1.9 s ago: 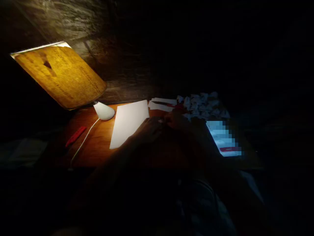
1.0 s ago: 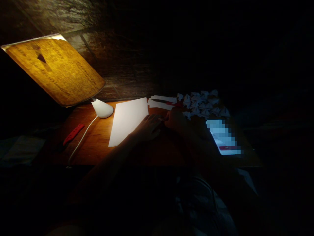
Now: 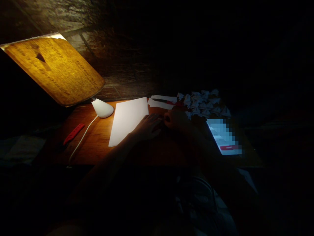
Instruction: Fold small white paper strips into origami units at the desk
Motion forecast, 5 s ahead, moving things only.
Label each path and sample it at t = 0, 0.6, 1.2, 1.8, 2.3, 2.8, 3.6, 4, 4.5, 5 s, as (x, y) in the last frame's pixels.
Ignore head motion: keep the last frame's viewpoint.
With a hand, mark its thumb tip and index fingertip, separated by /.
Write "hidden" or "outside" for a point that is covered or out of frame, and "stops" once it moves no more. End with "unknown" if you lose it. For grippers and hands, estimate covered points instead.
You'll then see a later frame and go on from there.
right hand: (163, 120)/(165, 121) (164, 120)/(164, 120) (164, 119)/(166, 119) (162, 117)/(165, 118) (166, 118)/(165, 118) (169, 120)/(166, 121) (170, 121)/(165, 121) (172, 122)/(163, 122) (172, 125)/(167, 125) (168, 121)/(165, 119)

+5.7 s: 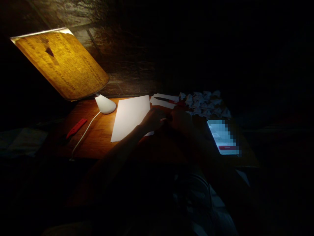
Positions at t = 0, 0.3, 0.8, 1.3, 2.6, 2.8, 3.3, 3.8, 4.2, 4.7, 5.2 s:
left hand: (164, 120)/(165, 120) (163, 120)/(164, 119) (161, 121)/(164, 117) (162, 121)/(164, 118) (162, 122)/(163, 123) (162, 123)/(164, 122) (160, 122)/(165, 122) stops
right hand: (163, 120)/(171, 119) (165, 119)/(170, 119) (169, 118)/(169, 120) (168, 120)/(170, 119) (170, 121)/(169, 121) (170, 122)/(169, 121) (171, 124)/(168, 123) stops

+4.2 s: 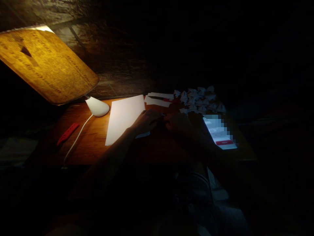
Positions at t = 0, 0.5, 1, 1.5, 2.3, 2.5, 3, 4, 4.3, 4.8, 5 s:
left hand: (155, 123)/(163, 116) (155, 123)/(164, 117) (155, 123)/(162, 117) (156, 120)/(160, 117) (156, 120)/(157, 121) (159, 122)/(158, 123) (159, 123)/(161, 125) (161, 123)/(163, 122) (162, 123)/(163, 123) (160, 126)/(165, 125) (160, 127)/(166, 124)
right hand: (167, 124)/(164, 122) (167, 124)/(164, 123) (166, 123)/(163, 124) (162, 123)/(161, 117) (166, 118)/(163, 119) (167, 117)/(165, 117) (167, 116)/(163, 114) (171, 123)/(165, 118) (171, 120)/(165, 120) (169, 116)/(168, 118) (169, 116)/(167, 118)

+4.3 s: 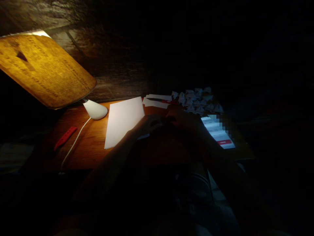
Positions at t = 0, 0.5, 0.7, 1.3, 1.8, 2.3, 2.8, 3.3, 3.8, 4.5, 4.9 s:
left hand: (160, 124)/(162, 124) (159, 128)/(164, 126) stops
right hand: (170, 122)/(164, 121) (167, 117)/(166, 119) (167, 117)/(166, 119) (166, 117)/(166, 119) (166, 117)/(166, 119) (166, 117)/(166, 119) (165, 117)/(166, 119) (166, 117)/(166, 117) (166, 118)/(165, 114) (168, 118)/(166, 118) (167, 117)/(166, 118)

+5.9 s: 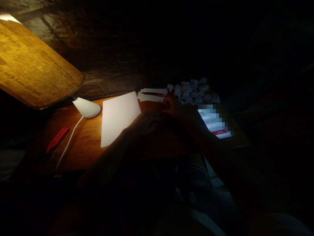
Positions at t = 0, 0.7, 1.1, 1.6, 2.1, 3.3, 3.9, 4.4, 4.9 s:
small folded white paper piece: hidden hidden hidden hidden hidden (161, 112) (159, 113) (160, 105) (154, 108)
left hand: (155, 124)/(162, 122) (154, 124)/(162, 120) (154, 125)/(164, 120) (155, 124)/(164, 120) (154, 125)/(163, 120) (155, 124)/(162, 121) (155, 125)/(162, 121) (151, 113)/(152, 107) (153, 110)/(149, 114)
right hand: (163, 112)/(164, 107) (163, 113)/(163, 107) (162, 114)/(163, 108) (163, 113)/(162, 107) (163, 113)/(162, 107) (163, 113)/(162, 106) (164, 113)/(160, 112) (161, 106)/(163, 99) (153, 114)/(155, 108)

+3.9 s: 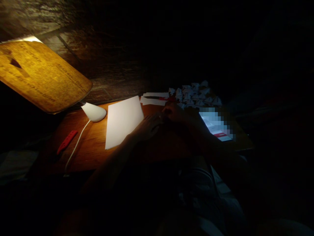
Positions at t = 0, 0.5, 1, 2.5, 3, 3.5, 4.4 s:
small folded white paper piece: (161, 116) (161, 109) (155, 112) (154, 119) (152, 114) (150, 108) (150, 107)
left hand: (157, 128)/(164, 124) (153, 117)/(154, 110) (154, 114)/(151, 117) (155, 116)/(150, 121) (154, 109)/(148, 113) (149, 105)/(148, 106) (152, 110)/(149, 106)
right hand: (165, 116)/(162, 115) (163, 110)/(164, 103) (154, 117)/(156, 112) (151, 123)/(158, 124) (147, 114)/(154, 115) (153, 106)/(155, 111) (153, 108)/(156, 112)

